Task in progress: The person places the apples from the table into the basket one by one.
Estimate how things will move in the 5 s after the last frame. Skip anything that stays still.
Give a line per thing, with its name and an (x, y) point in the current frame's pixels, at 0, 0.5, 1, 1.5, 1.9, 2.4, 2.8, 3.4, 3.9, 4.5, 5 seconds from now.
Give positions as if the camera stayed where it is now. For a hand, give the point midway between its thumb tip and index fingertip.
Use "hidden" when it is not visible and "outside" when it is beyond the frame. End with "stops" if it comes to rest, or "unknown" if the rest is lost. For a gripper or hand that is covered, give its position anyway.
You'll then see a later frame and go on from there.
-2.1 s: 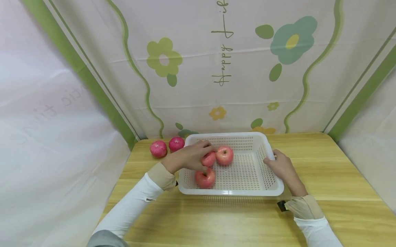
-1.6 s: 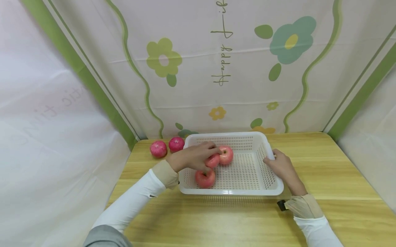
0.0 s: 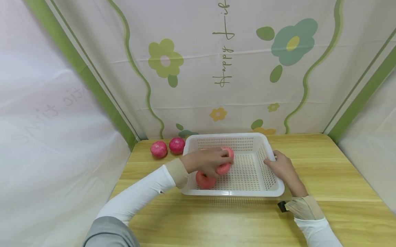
light red apple: (222, 165) (226, 171) (229, 174) (229, 178) stops
left hand: (226, 172) (230, 177) (234, 180) (235, 184) (235, 185) (235, 185) (235, 186) (237, 183) (233, 172) (220, 155) (209, 150)

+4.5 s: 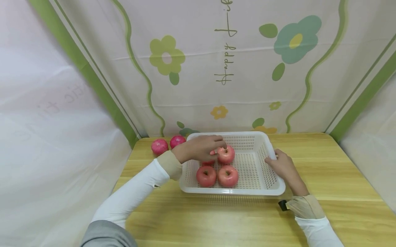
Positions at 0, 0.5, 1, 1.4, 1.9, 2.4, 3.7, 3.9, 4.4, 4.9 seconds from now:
left hand: (221, 153) (210, 148) (199, 143) (192, 137) (184, 135) (182, 137) (184, 140) (185, 140) (185, 142) (185, 144)

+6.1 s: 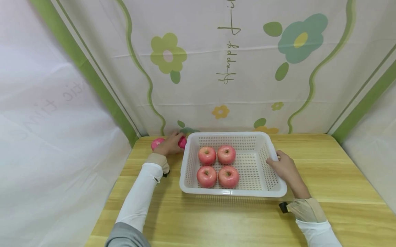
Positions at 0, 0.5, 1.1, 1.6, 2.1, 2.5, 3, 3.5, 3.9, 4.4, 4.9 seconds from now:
deep pink apple: (179, 143) (179, 142) (176, 140) (175, 138) (175, 136) (177, 135) (180, 133) (185, 132) (188, 132) (192, 132) (196, 130)
left hand: (185, 144) (184, 142) (180, 140) (179, 138) (179, 136) (181, 135) (185, 133) (189, 133) (193, 133) (197, 132) (201, 132)

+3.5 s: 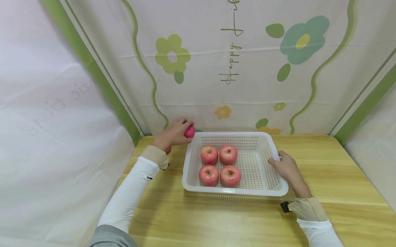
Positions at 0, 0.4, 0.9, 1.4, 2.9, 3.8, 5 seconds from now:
deep pink apple: (187, 131) (191, 131) (195, 131) (199, 130) (215, 131) (224, 134) (233, 136)
left hand: (192, 132) (195, 132) (199, 132) (203, 131) (219, 132) (230, 136) (238, 139)

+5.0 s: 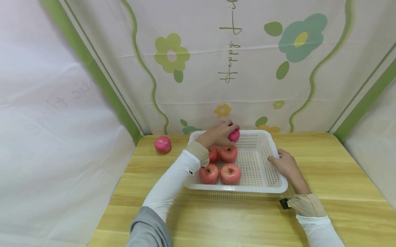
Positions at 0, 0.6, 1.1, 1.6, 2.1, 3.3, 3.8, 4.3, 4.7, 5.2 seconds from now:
deep pink apple: (233, 134) (239, 138) (244, 141) (246, 142) (249, 144) (254, 152) stops
left hand: (238, 137) (244, 140) (249, 143) (252, 144) (255, 147) (258, 156) stops

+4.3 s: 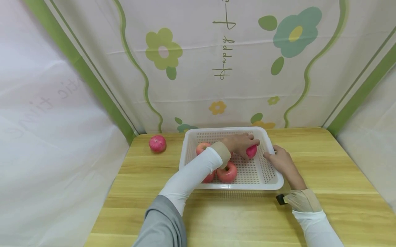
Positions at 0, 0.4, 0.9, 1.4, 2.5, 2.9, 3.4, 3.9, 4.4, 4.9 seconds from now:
left hand: (255, 153) (255, 154) (256, 153) (251, 150) (239, 141) (231, 139) (221, 135) (212, 132) (202, 130) (193, 129)

